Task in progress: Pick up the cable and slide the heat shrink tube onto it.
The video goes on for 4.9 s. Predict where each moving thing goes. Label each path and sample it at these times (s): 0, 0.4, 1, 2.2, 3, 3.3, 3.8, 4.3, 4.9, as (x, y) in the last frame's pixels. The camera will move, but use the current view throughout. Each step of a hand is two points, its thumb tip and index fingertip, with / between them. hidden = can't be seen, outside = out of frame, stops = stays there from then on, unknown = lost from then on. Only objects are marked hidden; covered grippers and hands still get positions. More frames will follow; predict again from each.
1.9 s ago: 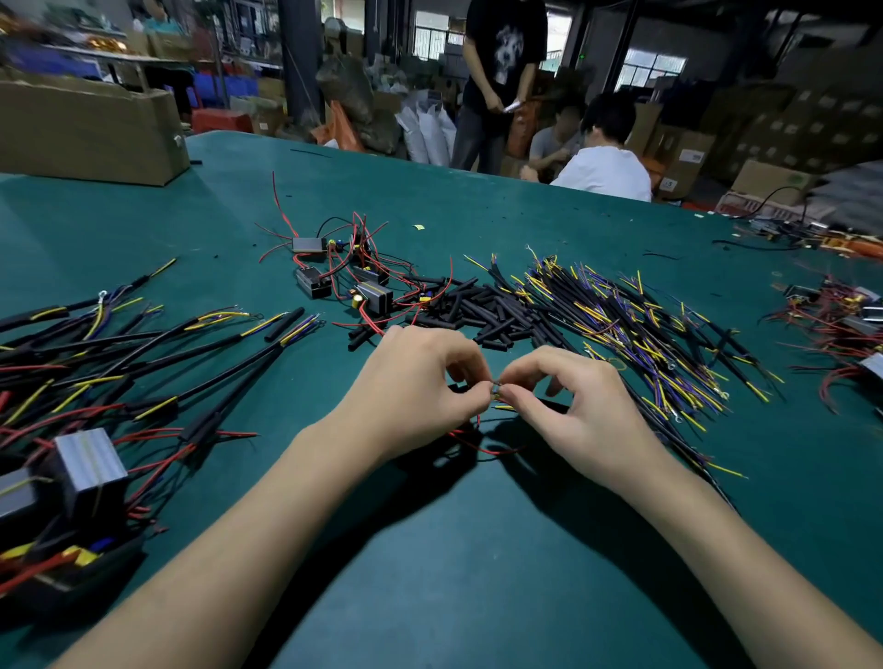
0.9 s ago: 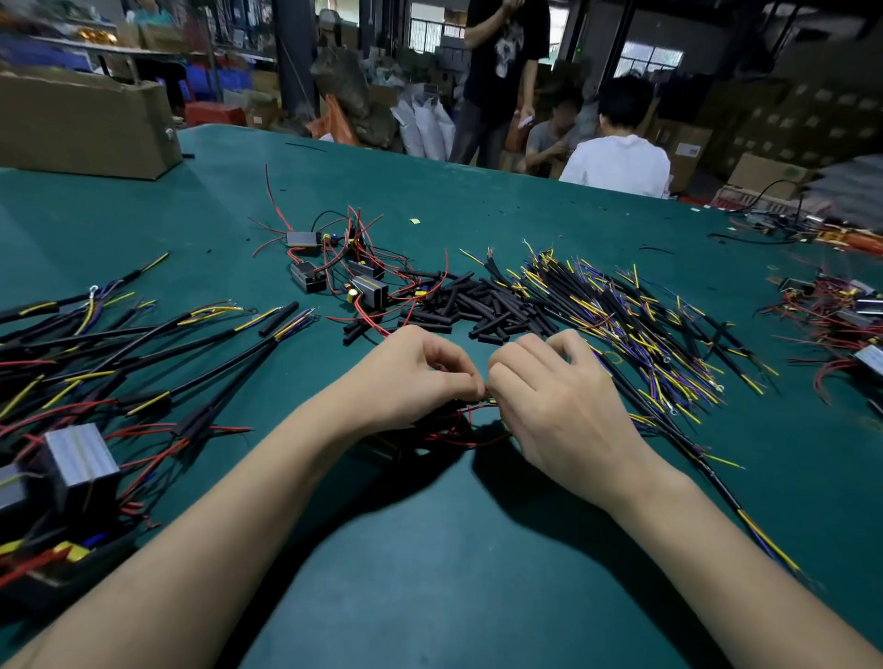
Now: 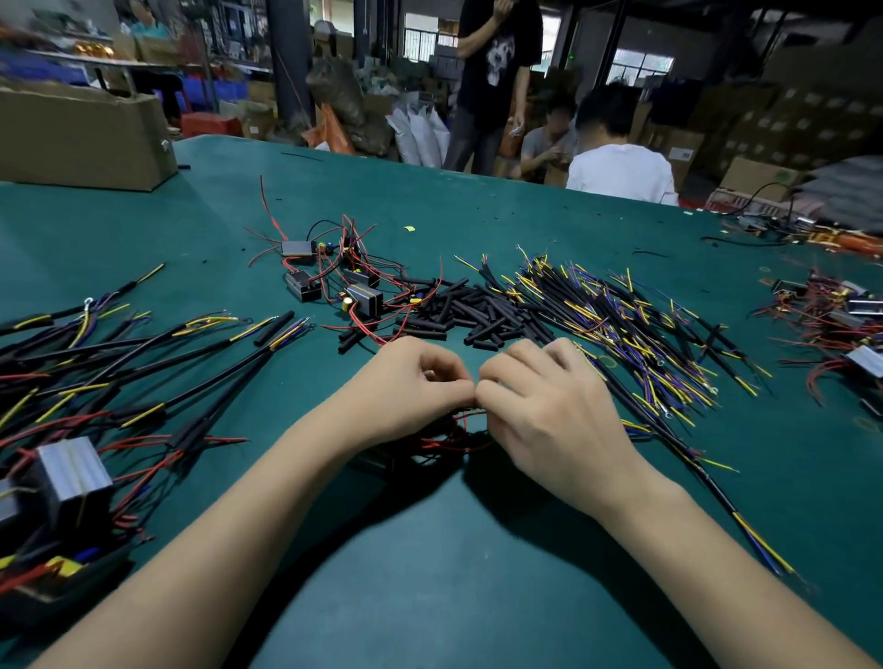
small metal driver module with red and black wires: (373, 459) (399, 461) (365, 461) (358, 467) (368, 461) (371, 457) (377, 454) (374, 445) (372, 441)
black cable with yellow and purple wire ends: (624, 425) (617, 425) (625, 428) (621, 427) (612, 432) (583, 435) (572, 453) stops
left hand: (476, 391)/(474, 408) (487, 386)/(480, 399) (479, 388)/(473, 402) (467, 386)/(467, 402) (449, 405)/(437, 403) (461, 418)/(444, 411) (457, 399)/(456, 403) (462, 386)/(460, 388) (468, 396)/(465, 395)
right hand: (496, 391)/(493, 402) (487, 394)/(486, 399) (493, 375)/(496, 392) (495, 377)/(495, 395) (486, 391)/(484, 395) (484, 382)/(486, 393) (493, 378)/(492, 390) (488, 387)/(489, 383) (485, 388)/(489, 394)

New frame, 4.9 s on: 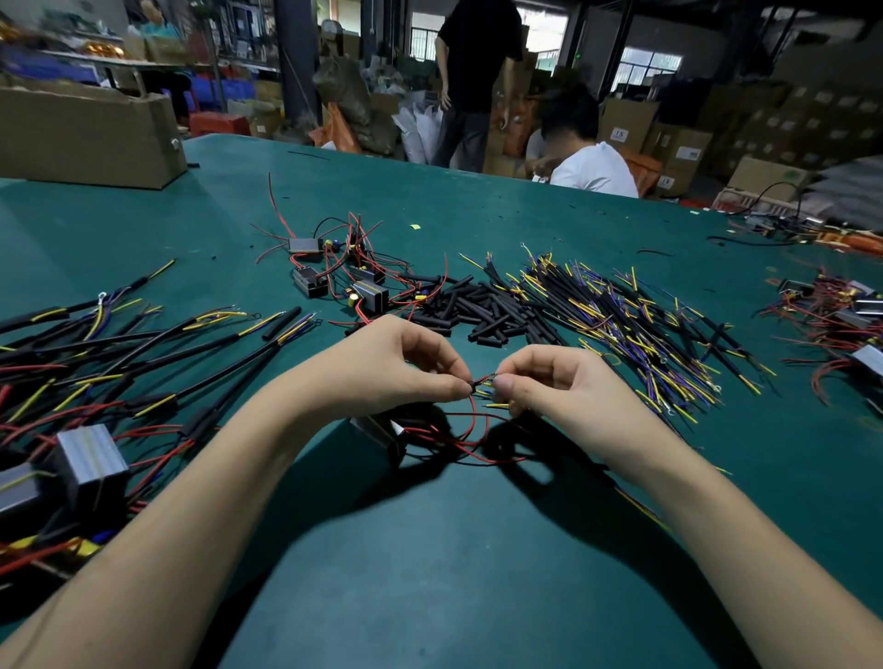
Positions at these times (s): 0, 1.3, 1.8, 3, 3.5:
small metal driver module with red and black wires: (378, 433) (412, 448) (395, 429) (411, 448) hidden
left hand: (473, 390)/(470, 389) (506, 393)/(505, 388) (471, 357)/(466, 375) (500, 396)/(504, 395) (507, 405)/(510, 396)
right hand: (490, 382)/(493, 388) (501, 377)/(519, 370) (510, 372)/(504, 385) (521, 404)/(520, 410) (508, 400)/(509, 408)

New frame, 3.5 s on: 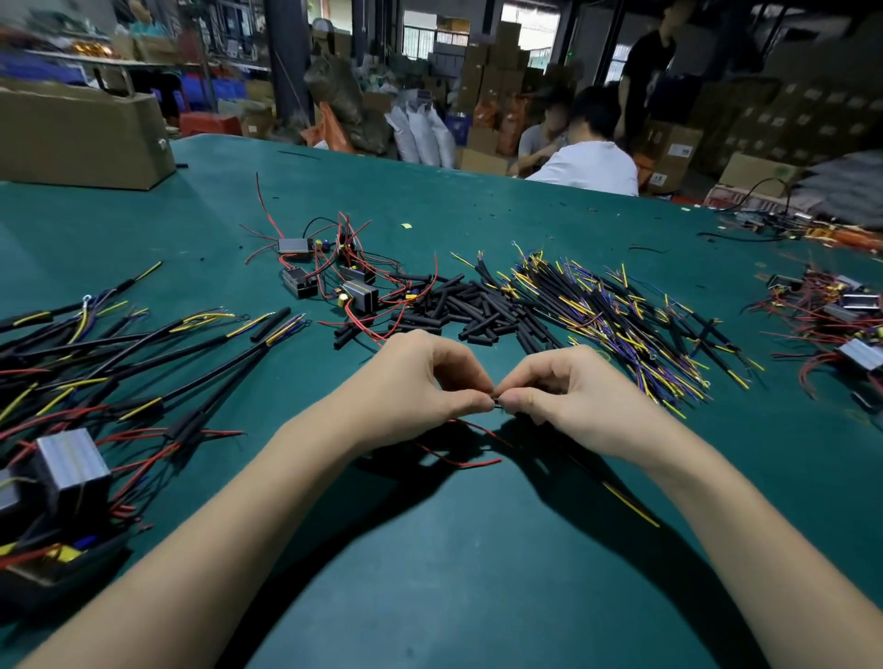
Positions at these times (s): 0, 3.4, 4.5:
small metal driver module with red and black wires: (298, 283) (361, 195) (491, 410)
small metal driver module with red and black wires: (294, 247) (335, 143) (449, 333)
left hand: (494, 403)/(497, 394) (455, 335)/(454, 358) (365, 301)/(401, 291)
right hand: (495, 398)/(496, 405) (385, 99)/(370, 93) (529, 344)/(522, 360)

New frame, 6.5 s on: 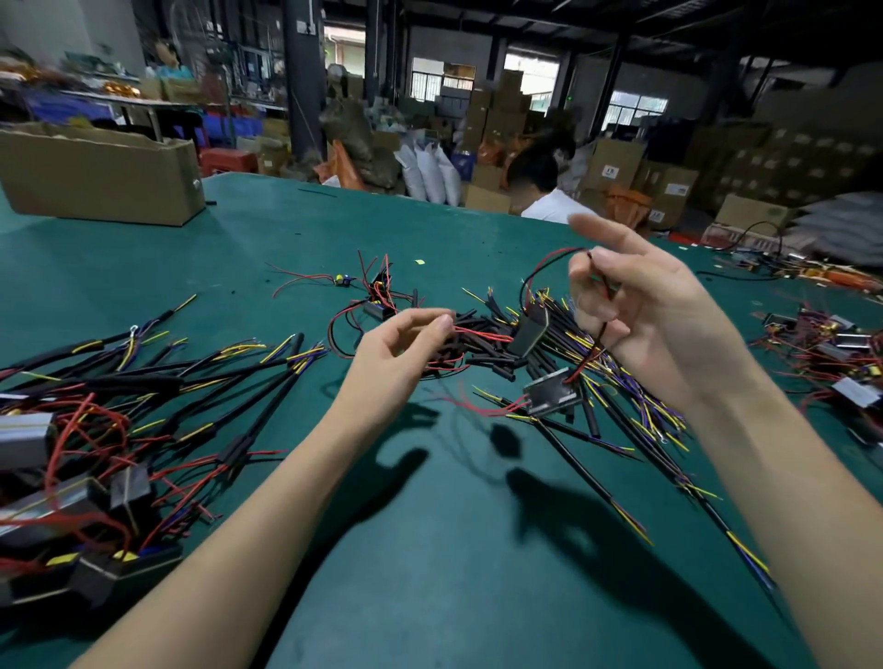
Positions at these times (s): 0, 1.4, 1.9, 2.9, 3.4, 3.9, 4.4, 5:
small metal driver module with red and black wires: (550, 393) (471, 481) hidden hidden hidden hidden (420, 478) (425, 479)
small metal driver module with red and black wires: (530, 332) (380, 341) stops
black heat shrink tube: hidden hidden hidden hidden hidden (502, 351) (544, 319) (545, 338)
left hand: (446, 321)/(459, 318) (474, 350)/(502, 376) (493, 370)/(492, 384) (517, 395)/(517, 402) (516, 407)/(519, 412) (480, 372)/(488, 383) (474, 364)/(478, 359) (483, 372)/(488, 371)
right hand: (585, 259)/(565, 225) (517, 353)/(520, 354) (537, 362)/(523, 337) (527, 388)/(533, 398) (532, 406)/(535, 410) (492, 345)/(488, 344) (532, 320)/(535, 319) (532, 334)/(537, 335)

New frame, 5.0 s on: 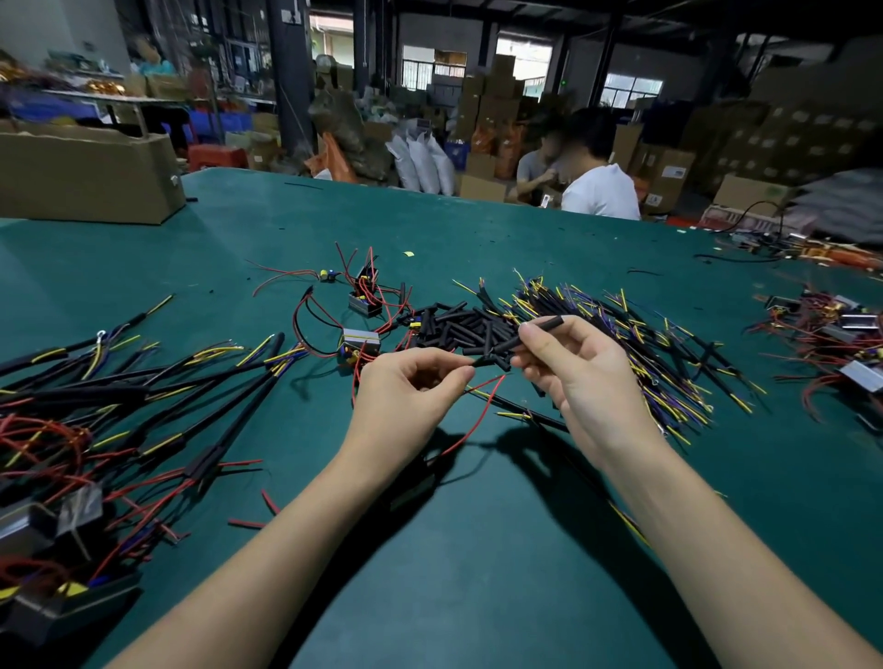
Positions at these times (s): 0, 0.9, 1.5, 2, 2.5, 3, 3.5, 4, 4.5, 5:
small metal driver module with red and black wires: (411, 486) (410, 489) (403, 484) (414, 472) (414, 471) (437, 462) (436, 479) (430, 490) (423, 477) (421, 475)
black heat shrink tube: (535, 331) (514, 345) (480, 377) (475, 378) (470, 370) (479, 375) (474, 380) (458, 382) (437, 381) (433, 380)
black heat shrink tube: hidden hidden hidden hidden hidden hidden hidden hidden (541, 386) (528, 358)
left hand: (471, 369)/(475, 368) (480, 376)/(479, 358) (482, 404)/(478, 367) (472, 413)/(443, 403) (471, 392)/(446, 399) (472, 398)/(454, 404) (514, 393)/(494, 356) (493, 377)/(499, 392) (468, 371)/(474, 385) (462, 366)/(468, 379)
right hand: (521, 327)/(526, 328) (495, 351)/(499, 351) (459, 382)/(462, 389) (462, 381)/(467, 385) (488, 352)/(489, 357) (513, 340)/(509, 343) (497, 346)/(497, 354) (537, 332)/(532, 333) (545, 379)/(543, 380) (556, 357)/(547, 354)

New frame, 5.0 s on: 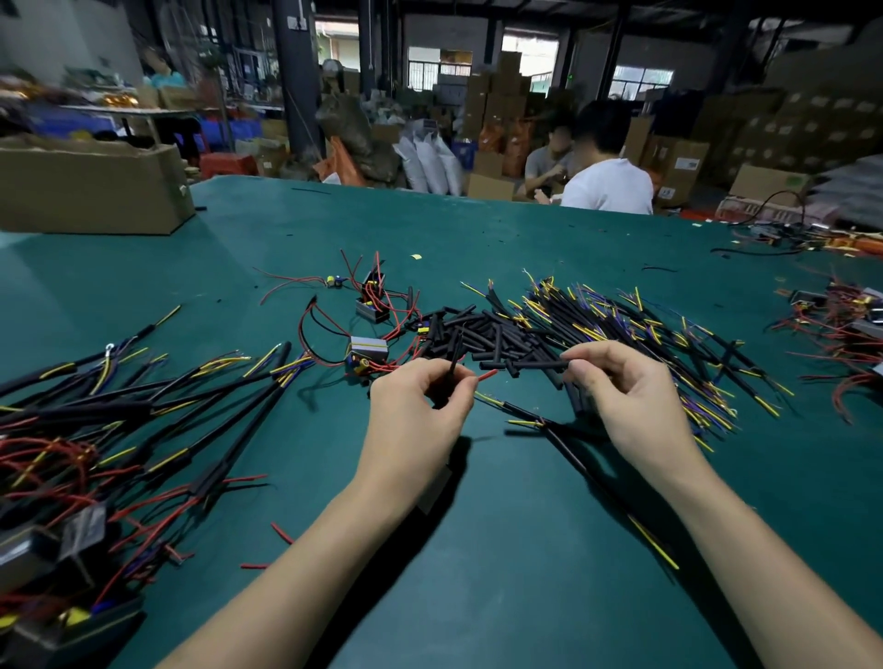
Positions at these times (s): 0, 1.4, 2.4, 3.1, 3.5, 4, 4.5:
small metal driver module with red and black wires: (432, 490) (431, 488) (431, 483) (427, 502) (429, 506) (429, 507) (429, 496)
black heat shrink tube: (441, 390) hidden (438, 399) (441, 407) (447, 408) (447, 397) hidden
black heat shrink tube: (541, 366) (480, 389) (462, 406) hidden hidden (472, 432) (469, 432)
black cable with yellow and purple wire ends: hidden hidden hidden hidden hidden (644, 350) (612, 349)
left hand: (472, 376)/(478, 389) (450, 355)/(455, 381) (484, 399)/(475, 384) (485, 403)/(474, 416) (498, 411)/(482, 416) (482, 386)/(486, 382) (444, 376)/(470, 386)
right hand: (569, 363)/(560, 361) (505, 374)/(492, 382) (511, 371)/(507, 376) (553, 351)/(542, 345) (636, 347)/(633, 349) (635, 345)/(639, 349) (572, 350)/(573, 356)

